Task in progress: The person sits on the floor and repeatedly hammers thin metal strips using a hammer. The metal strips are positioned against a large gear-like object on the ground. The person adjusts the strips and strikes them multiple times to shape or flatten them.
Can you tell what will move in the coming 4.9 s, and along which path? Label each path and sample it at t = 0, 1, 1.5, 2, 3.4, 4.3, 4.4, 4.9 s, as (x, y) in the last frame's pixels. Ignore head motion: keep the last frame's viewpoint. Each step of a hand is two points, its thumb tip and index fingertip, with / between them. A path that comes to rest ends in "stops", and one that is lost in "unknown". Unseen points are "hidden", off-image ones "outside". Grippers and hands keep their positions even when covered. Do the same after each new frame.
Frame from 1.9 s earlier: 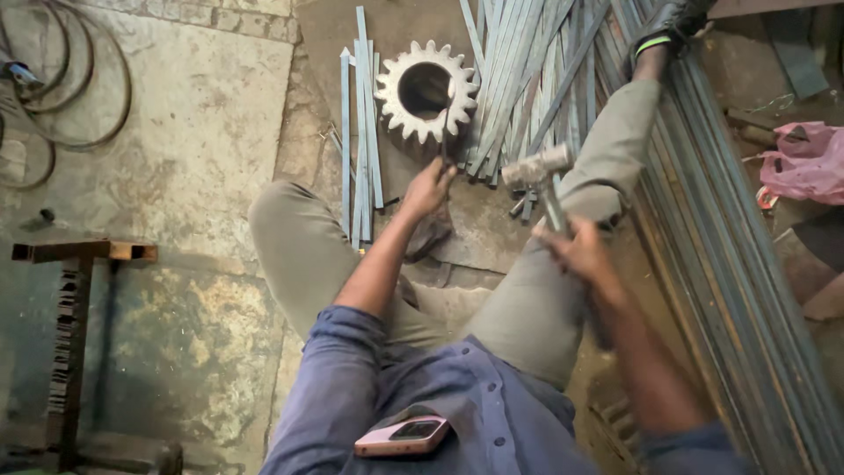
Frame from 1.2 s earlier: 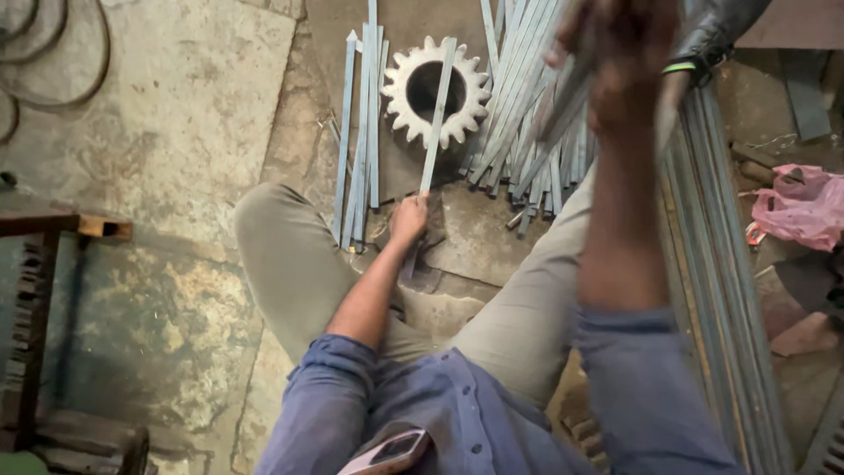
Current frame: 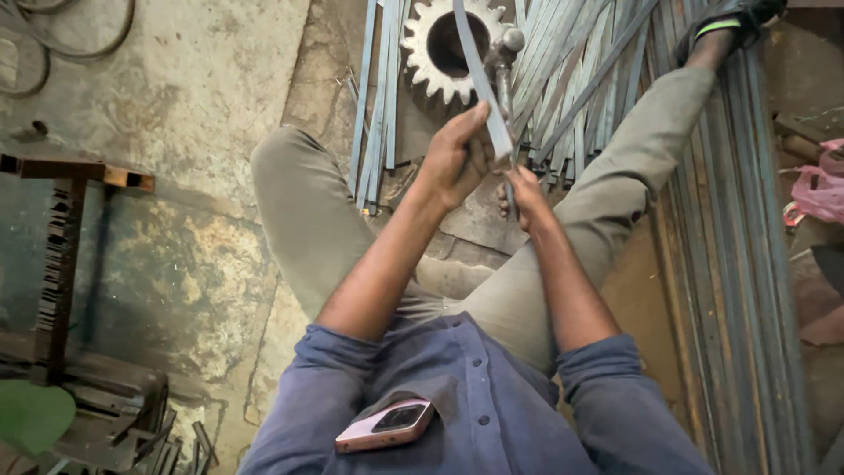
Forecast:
metal-handled hammer: (505, 99) (573, 91) (540, 73) (522, 79) (529, 95) (547, 90) (546, 90) (536, 96)
thin flat metal strip: (480, 73) (477, 61) (475, 65) (469, 87) (501, 63) (524, 52) (526, 53) (500, 95)
left hand: (480, 104)/(504, 115) (455, 123)/(458, 138) (451, 128)/(450, 143) (447, 158)/(445, 169) (490, 108)/(521, 114) (525, 90)/(549, 99) (530, 87)/(556, 99) (503, 174)/(506, 180)
right hand: (507, 168)/(497, 174) (566, 169)/(545, 183) (547, 140)/(533, 169) (534, 130)/(531, 161) (535, 140)/(531, 171) (546, 153)/(538, 171) (543, 157)/(537, 172) (541, 143)/(536, 174)

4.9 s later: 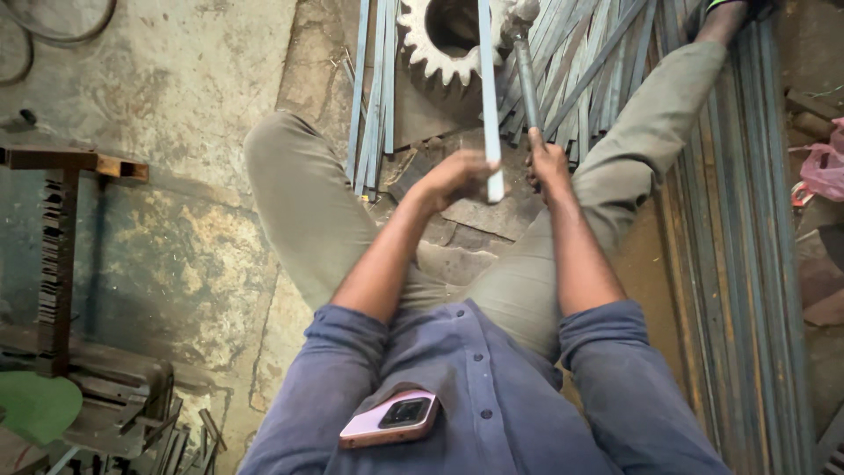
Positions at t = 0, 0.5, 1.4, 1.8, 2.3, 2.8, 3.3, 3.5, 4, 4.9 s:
metal-handled hammer: (527, 82) (538, 68) (509, 84) (513, 86) (519, 75) (522, 77) (524, 86) (523, 88) (549, 74) (585, 30)
thin flat metal strip: (488, 82) (460, 100) (456, 50) (442, 63) (448, 101) (483, 39) (468, 73) (452, 87) (473, 107) (480, 102)
left hand: (493, 164)/(498, 169) (459, 160)/(451, 164) (453, 117)/(459, 138) (435, 98)/(449, 107) (450, 146)/(458, 160) (480, 69)/(504, 79) (466, 128)/(478, 138) (445, 145)/(453, 176) (459, 172)/(453, 202) (456, 192)/(462, 227)
right hand: (533, 130)/(530, 162) (542, 135)/(530, 162) (520, 128)/(519, 162) (523, 126)/(521, 160) (527, 124)/(522, 158) (531, 127)/(525, 160) (531, 133)/(526, 166) (531, 136)/(526, 169) (551, 133)/(535, 158) (576, 83)/(553, 106)

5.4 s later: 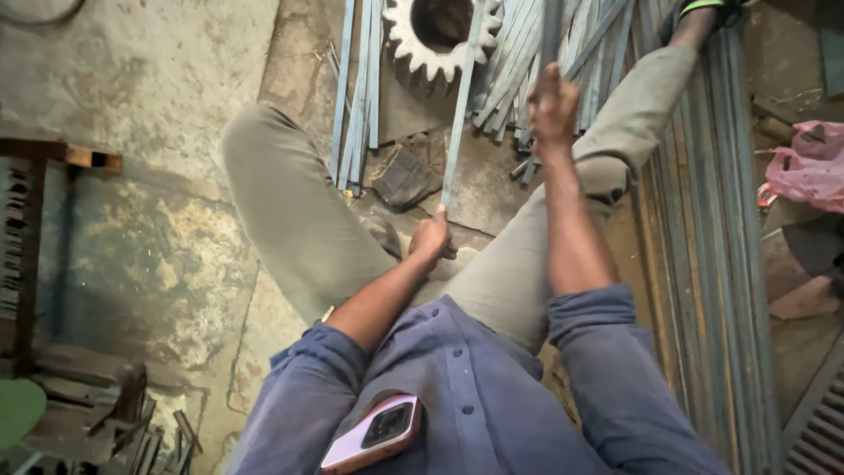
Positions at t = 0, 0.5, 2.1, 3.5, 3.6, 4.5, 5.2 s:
metal-handled hammer: (551, 33) (508, 48) hidden (592, 51) (610, 52) (513, 91) (523, 99)
thin flat metal strip: (460, 112) (460, 112) (516, 72) (454, 85) (455, 86) (481, 89) (504, 73)
left hand: (441, 203)/(451, 240) (440, 203)/(449, 241) (513, 101)/(572, 110) (440, 149)/(443, 173) (437, 161)/(443, 184) (469, 145)/(492, 156) (480, 77)/(520, 92)
right hand: (557, 69)/(536, 101) (514, 96)/(511, 131) (526, 122)/(522, 132) (584, 112)/(561, 125) (588, 109)/(564, 110) (525, 133)/(521, 167) (527, 142)/(522, 168)

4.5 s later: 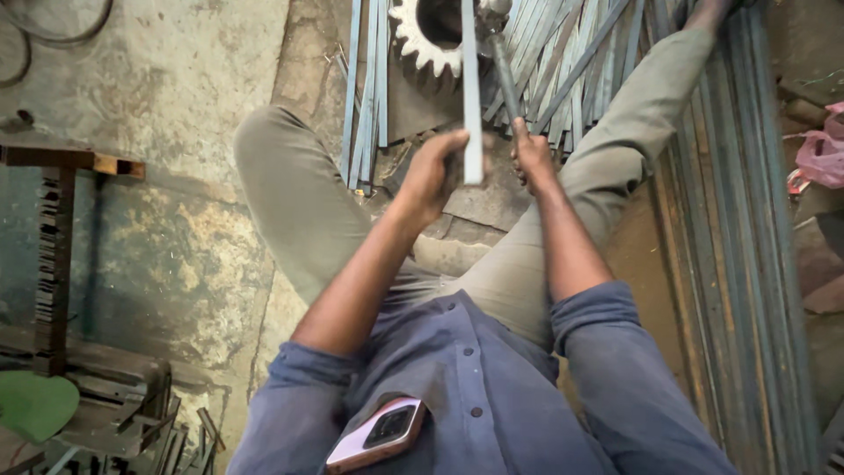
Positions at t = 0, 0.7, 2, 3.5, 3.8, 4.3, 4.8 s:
metal-handled hammer: (506, 77) (517, 85) (564, 36) hidden hidden (535, 60) (518, 64)
thin flat metal strip: (471, 77) (493, 60) (459, 92) (521, 55) (522, 51) (460, 72) (468, 63)
left hand: (460, 135)/(484, 145) (469, 64)/(510, 78) (444, 174)/(445, 201) (512, 61)/(541, 81) (512, 61)/(543, 88) (456, 129)/(454, 148) (460, 113)/(460, 135)
right hand: (520, 120)/(516, 155) (522, 129)/(517, 156) (559, 94)/(542, 118) (529, 148)/(539, 134) (526, 146)/(545, 116) (542, 116)/(531, 148) (532, 122)/(525, 153)

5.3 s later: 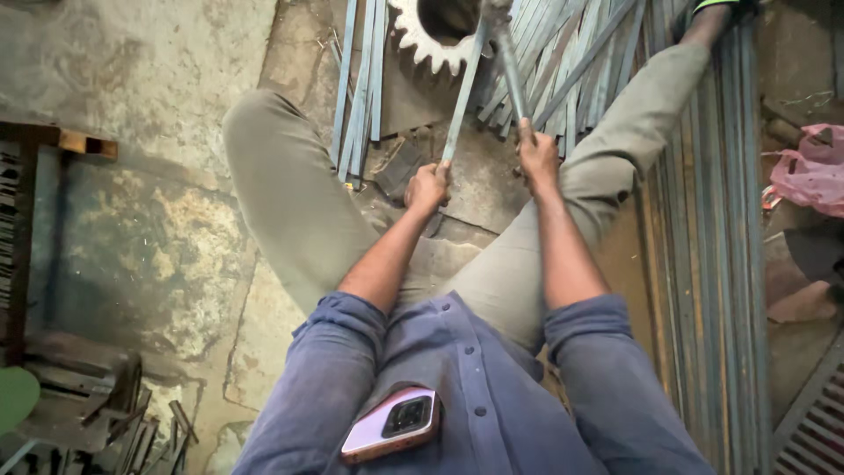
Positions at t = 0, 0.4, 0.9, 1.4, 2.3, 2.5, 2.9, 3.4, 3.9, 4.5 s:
metal-handled hammer: (512, 73) (513, 74) (515, 71) (518, 68) (529, 54) (504, 60) (497, 86) (491, 103) (498, 94) (505, 68)
thin flat metal strip: (463, 99) (464, 93) (515, 55) (497, 66) (454, 94) (452, 95) (456, 100) outside (427, 84) (452, 105)
left hand: (447, 159)/(446, 180) (449, 170)/(458, 193) (505, 67)/(533, 84) (487, 87)/(505, 106) (436, 185)/(430, 200) (436, 191)/(429, 208) (449, 192)/(439, 188) (467, 108)/(433, 72) (426, 166)/(428, 188) (451, 185)/(459, 197)
right hand: (525, 120)/(524, 151) (524, 126)/(519, 157) (530, 131)/(523, 145) (531, 124)/(521, 152) (528, 119)/(516, 144) (513, 109)/(511, 135) (508, 129)/(503, 162) (502, 145)/(497, 176) (510, 142)/(502, 172) (518, 121)/(510, 154)

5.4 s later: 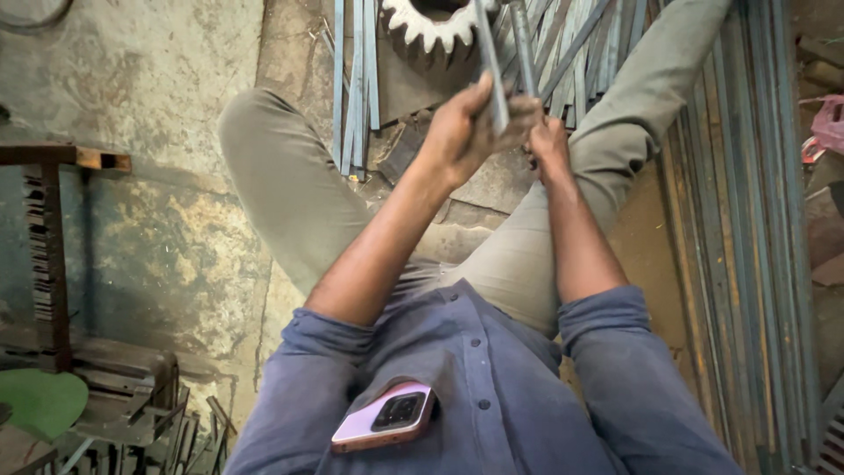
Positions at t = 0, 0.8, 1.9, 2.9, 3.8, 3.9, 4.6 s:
metal-handled hammer: (525, 55) (490, 65) (508, 55) (508, 56) (562, 3) outside (514, 50)
thin flat metal strip: (488, 50) (448, 70) (464, 77) (464, 71) (458, 85) stops
left hand: (481, 81)/(505, 90) (441, 123)/(446, 142) (456, 140)/(472, 155) (457, 125)/(470, 141) (446, 204)/(433, 209) (445, 208)/(432, 210) (461, 181)/(456, 196)
right hand: (535, 108)/(525, 132) (511, 115)/(508, 144) (524, 102)/(518, 136) (530, 103)/(518, 137) (559, 58)/(535, 82) (564, 46)/(541, 65) (524, 101)/(518, 134)

